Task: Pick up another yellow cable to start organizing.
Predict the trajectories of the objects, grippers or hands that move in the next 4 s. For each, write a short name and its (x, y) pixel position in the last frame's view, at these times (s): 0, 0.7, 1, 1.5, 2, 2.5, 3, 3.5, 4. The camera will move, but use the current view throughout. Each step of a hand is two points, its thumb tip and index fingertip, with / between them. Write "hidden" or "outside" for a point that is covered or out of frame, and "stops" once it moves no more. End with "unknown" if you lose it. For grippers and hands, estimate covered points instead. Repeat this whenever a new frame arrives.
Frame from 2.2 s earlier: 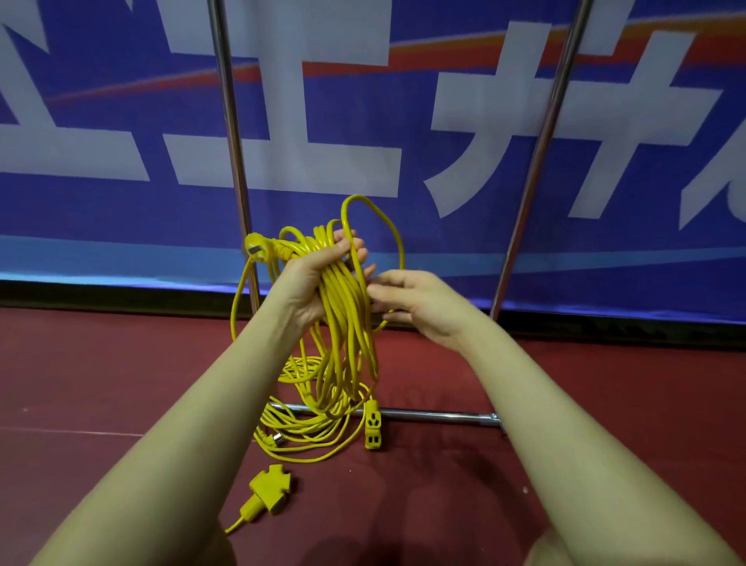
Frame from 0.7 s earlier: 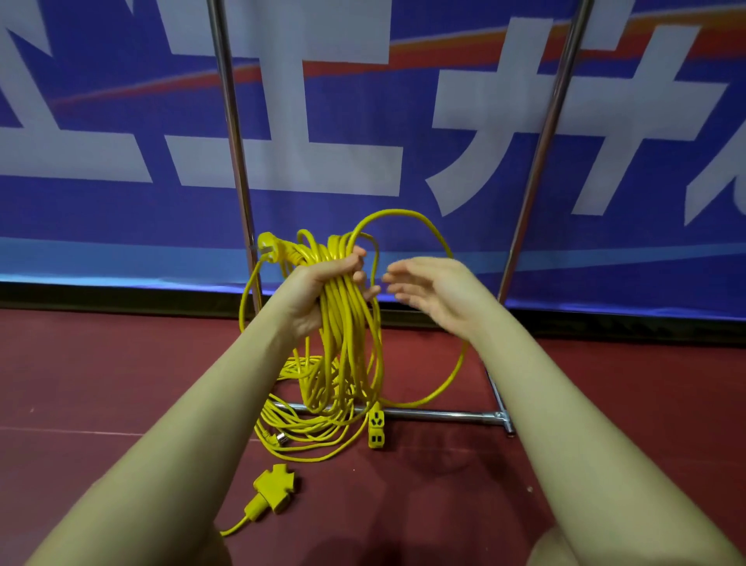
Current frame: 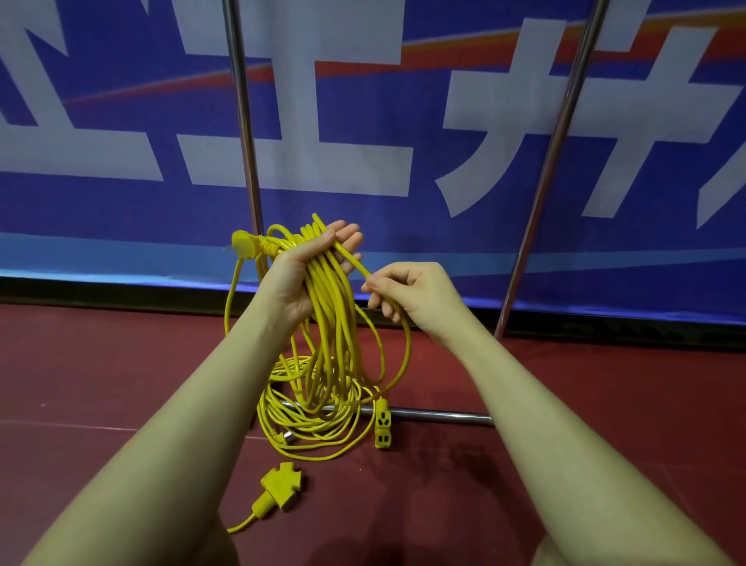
yellow extension cable with three-way socket: (326, 315) (324, 313) (328, 308) (350, 313) (374, 325) (337, 320) (335, 322) (351, 321) (384, 340)
left hand: (335, 233)/(348, 222) (314, 220)/(317, 210) (325, 210)/(329, 211) (401, 297)/(411, 302) (414, 294)/(430, 291) (350, 230)/(354, 216) (340, 233)/(348, 225) (385, 265)/(396, 262) (428, 322)/(446, 314)
right hand: (367, 277)/(364, 289) (397, 307)/(399, 324) (424, 271)/(422, 286) (463, 222)/(438, 231) (464, 213)/(436, 228) (376, 293)/(372, 290) (423, 243)/(412, 257) (471, 208)/(462, 212) (493, 212)/(491, 216)

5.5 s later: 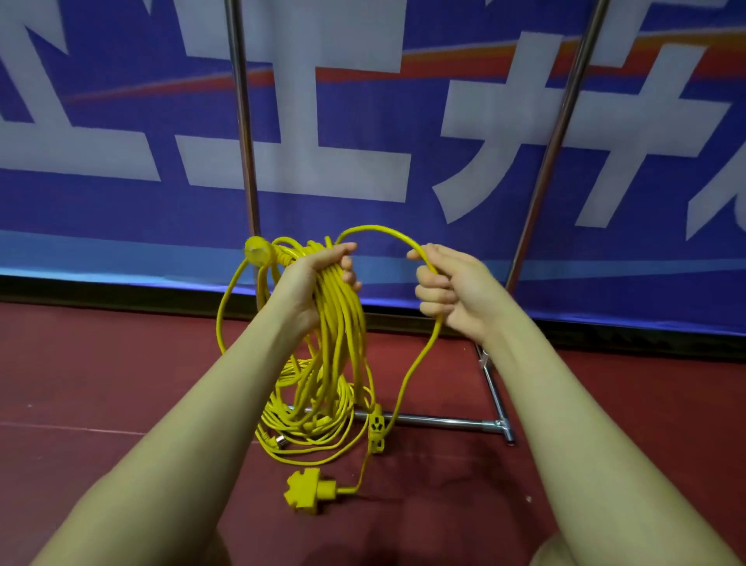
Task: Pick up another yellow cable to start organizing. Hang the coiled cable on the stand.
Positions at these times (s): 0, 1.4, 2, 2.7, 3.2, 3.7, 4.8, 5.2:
yellow extension cable with three-way socket: (326, 330) (348, 327) (332, 329) (345, 341) (360, 342) (344, 325) (361, 341) (396, 347)
left hand: (349, 248)/(359, 247) (375, 262)/(379, 249) (352, 256)/(368, 247) (382, 293)/(402, 297) (398, 294)/(400, 304) (344, 225)/(349, 227) (329, 218)/(356, 235) (348, 263)/(381, 273)
right hand: (423, 247)/(411, 256) (373, 313)/(372, 316) (387, 279)/(383, 294) (398, 242)/(396, 253) (408, 247)/(402, 256) (388, 270)/(347, 303) (371, 309)/(374, 308) (396, 296)/(401, 297)

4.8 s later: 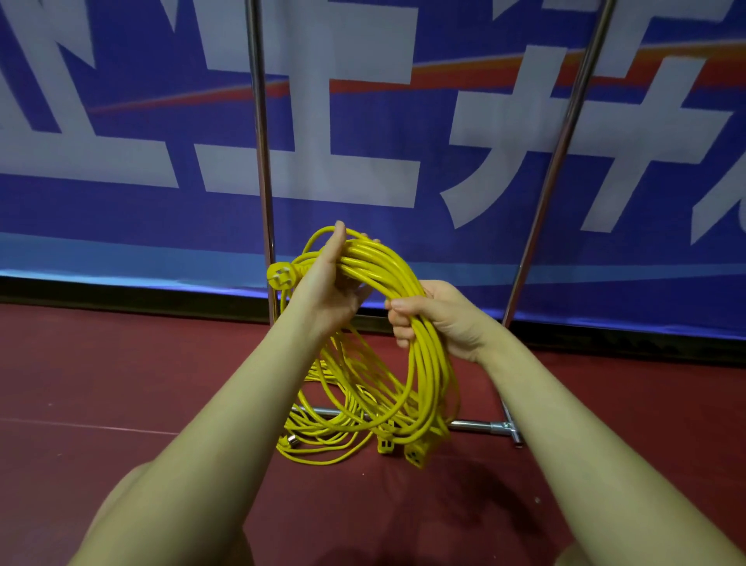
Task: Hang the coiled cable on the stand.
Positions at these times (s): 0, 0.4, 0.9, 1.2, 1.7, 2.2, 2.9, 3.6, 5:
yellow extension cable with three-way socket: (379, 338) (412, 342) (414, 383) (401, 388) (418, 366) (417, 352) (447, 332) (514, 253) outside
left hand: (348, 222)/(373, 238) (369, 263)/(399, 273) (407, 345)/(401, 293) (397, 334)/(382, 320) (396, 281)/(381, 288) (387, 323)/(383, 304) (420, 234)/(411, 263) (535, 94)/(486, 130) outside
right hand: (389, 307)/(391, 306) (411, 296)/(416, 297) (418, 334)/(418, 333) (413, 331)/(405, 333) (454, 344)/(430, 332) (456, 314)/(457, 303) (492, 306)/(499, 301) (655, 118)/(613, 123) outside

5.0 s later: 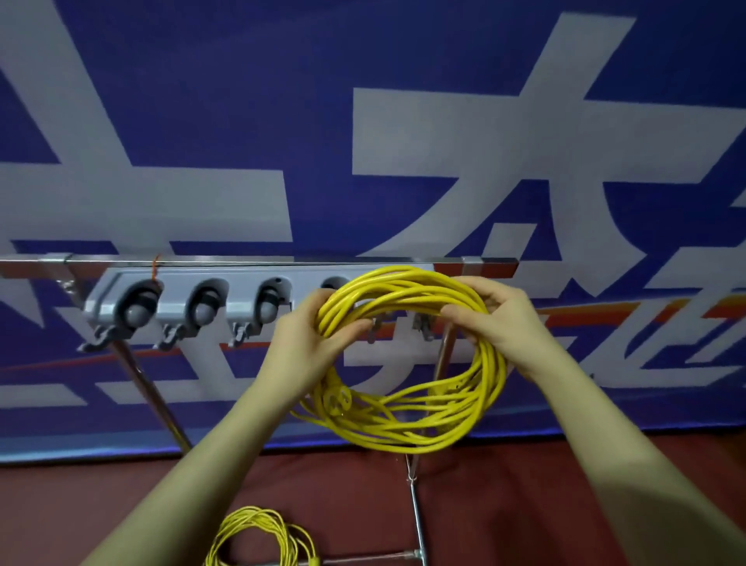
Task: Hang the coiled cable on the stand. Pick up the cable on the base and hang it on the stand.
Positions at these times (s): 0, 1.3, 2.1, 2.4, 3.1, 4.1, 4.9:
yellow extension cable with three-way socket: (404, 358) (387, 358) (389, 363) (388, 366) (375, 363) stops
yellow extension cable with oblong socket: (259, 543) (259, 543) (259, 543) (259, 543) (259, 543) (257, 565) outside
left hand: (371, 321)/(348, 314) (371, 332)/(375, 289) (365, 330)/(370, 302) (357, 343)/(356, 313) (191, 496)/(198, 483) (269, 533)/(270, 502) (271, 532)/(258, 533)
right hand: (440, 309)/(440, 281) (431, 315)/(419, 290) (428, 325)/(421, 304) (421, 339)/(421, 306) (260, 480)/(261, 468) (273, 535)/(292, 520) (274, 528)/(280, 534)

